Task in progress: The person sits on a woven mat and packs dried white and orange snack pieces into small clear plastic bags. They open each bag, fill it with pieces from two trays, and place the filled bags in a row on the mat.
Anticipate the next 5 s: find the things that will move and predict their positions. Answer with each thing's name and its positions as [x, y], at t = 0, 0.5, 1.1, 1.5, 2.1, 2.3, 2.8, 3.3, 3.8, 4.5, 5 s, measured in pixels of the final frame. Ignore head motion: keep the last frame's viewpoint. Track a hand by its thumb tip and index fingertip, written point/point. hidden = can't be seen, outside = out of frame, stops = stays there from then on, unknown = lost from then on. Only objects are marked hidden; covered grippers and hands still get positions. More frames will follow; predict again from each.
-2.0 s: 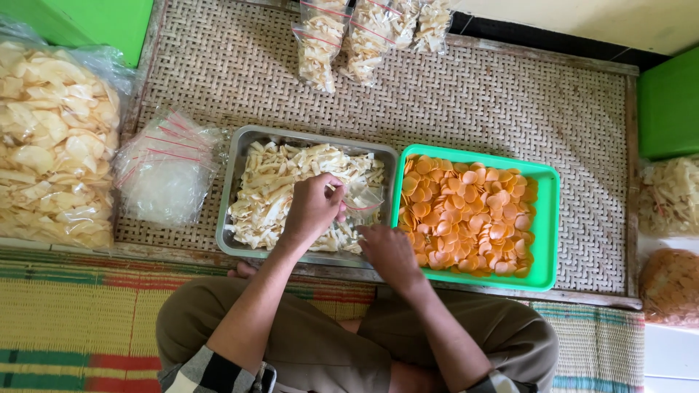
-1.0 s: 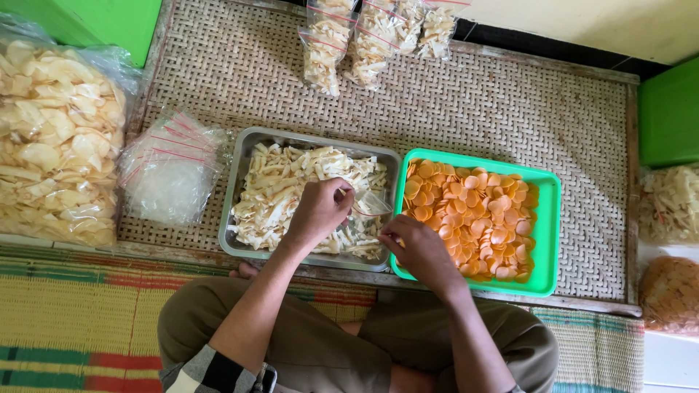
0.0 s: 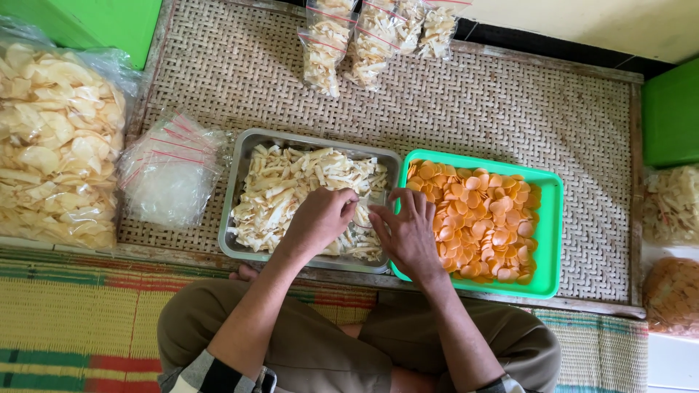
left hand: [354, 206]/[357, 208] [362, 216]/[360, 203] [351, 197]/[357, 193] [350, 195]/[355, 181] [349, 192]/[350, 191] [349, 192]/[350, 191] [350, 195]/[351, 194] [352, 202]/[355, 199] [356, 202]/[358, 200] [349, 201]/[352, 195] [347, 200]/[345, 200]
right hand: [369, 216]/[375, 213] [380, 228]/[378, 232] [403, 219]/[409, 196] [376, 236]/[363, 233] [367, 238]/[366, 237] [376, 240]/[368, 229] [373, 242]/[373, 239] [389, 241]/[383, 237] [370, 214]/[372, 210] [393, 230]/[389, 222] [359, 244]/[360, 241]

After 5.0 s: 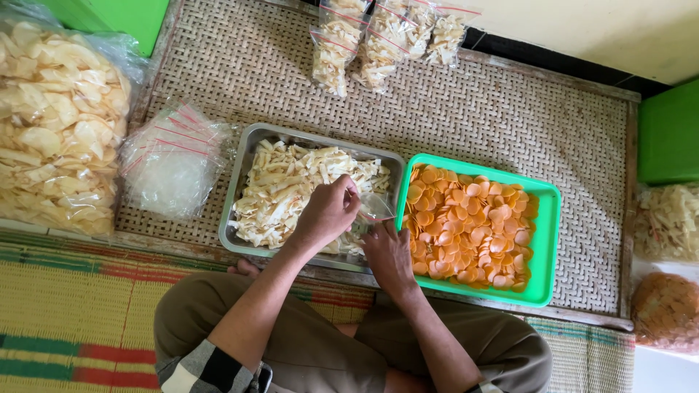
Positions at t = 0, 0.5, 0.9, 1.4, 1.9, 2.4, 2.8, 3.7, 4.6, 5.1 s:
right hand: [363, 245]/[364, 242] [363, 245]/[368, 245] [384, 255]/[383, 257] [387, 215]/[385, 212] [386, 247]/[385, 240] [371, 244]/[364, 247] [367, 247]/[368, 247] [383, 227]/[386, 224] [383, 220]/[380, 221] [380, 230]/[379, 229]

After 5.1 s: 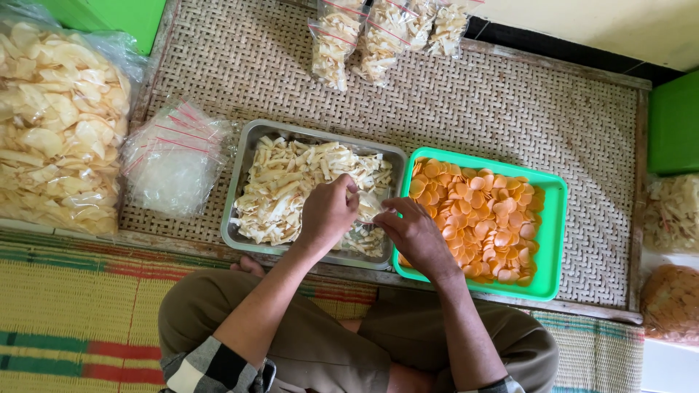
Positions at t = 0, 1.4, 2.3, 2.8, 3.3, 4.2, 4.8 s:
right hand: [380, 224]/[379, 224] [376, 237]/[387, 218] [379, 206]/[374, 205] [410, 201]/[404, 195] [371, 249]/[373, 239] [396, 207]/[395, 201] [390, 203]/[389, 195]

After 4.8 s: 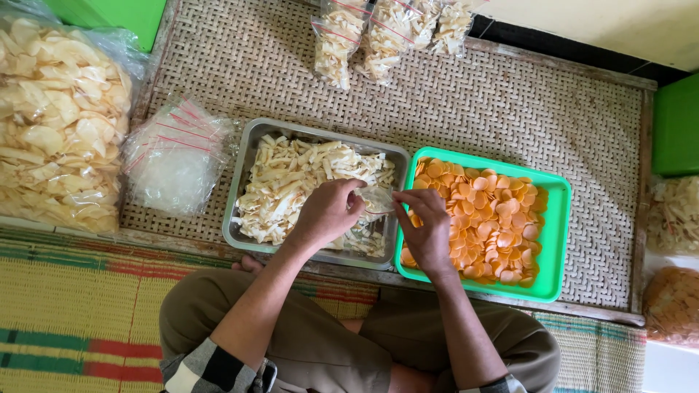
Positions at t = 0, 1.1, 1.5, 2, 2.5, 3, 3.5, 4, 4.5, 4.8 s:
left hand: [360, 200]/[365, 188] [360, 183]/[361, 182] [360, 184]/[362, 183] [361, 186]/[362, 186] [366, 191]/[367, 192] [367, 191]/[368, 195] [352, 185]/[357, 184] [353, 189]/[353, 185] stops
right hand: [393, 203]/[392, 195] [378, 234]/[364, 238] [386, 249]/[375, 233] [373, 240]/[376, 243] [394, 222]/[392, 217] [386, 204]/[380, 199] [392, 242]/[390, 228] [375, 238]/[370, 237] [373, 243]/[372, 236] [371, 245]/[371, 241]

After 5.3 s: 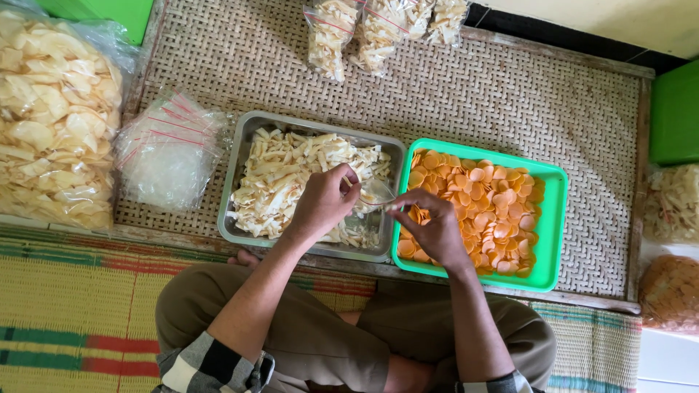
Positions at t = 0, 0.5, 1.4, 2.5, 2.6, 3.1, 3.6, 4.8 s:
left hand: [359, 190]/[358, 189] [364, 192]/[362, 191] [346, 181]/[344, 183] [366, 194]/[365, 194] [362, 193]/[362, 193] [355, 189]/[343, 193] [350, 174]/[347, 189] [355, 186]/[352, 184]
right hand: [388, 215]/[389, 207] [390, 199]/[390, 194] [358, 240]/[360, 236] [373, 204]/[374, 195] [378, 202]/[379, 195] [384, 209]/[376, 210] [408, 190]/[401, 183] [371, 227]/[371, 226]

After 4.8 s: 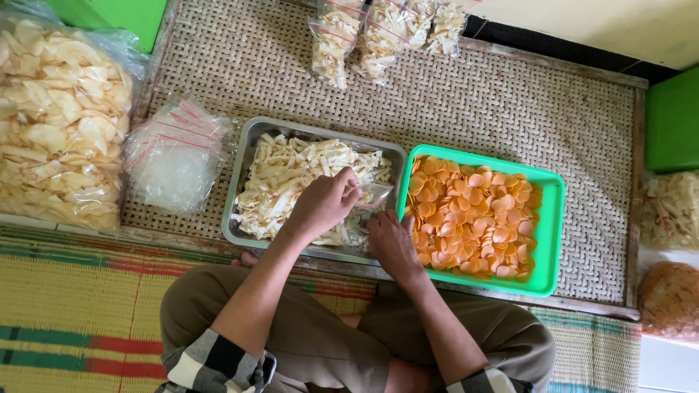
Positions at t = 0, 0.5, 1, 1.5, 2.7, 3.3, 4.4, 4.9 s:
left hand: [356, 191]/[353, 189] [358, 191]/[356, 192] [352, 188]/[353, 191] [351, 182]/[357, 183] [360, 195]/[364, 194] [363, 199]/[367, 196] [362, 195]/[366, 186] [360, 194]/[364, 192]
right hand: [371, 233]/[372, 232] [387, 200]/[383, 192] [411, 212]/[402, 206] [374, 223]/[374, 222] [388, 233]/[384, 228] [382, 205]/[380, 202] [367, 235]/[360, 236] [373, 237]/[370, 238]

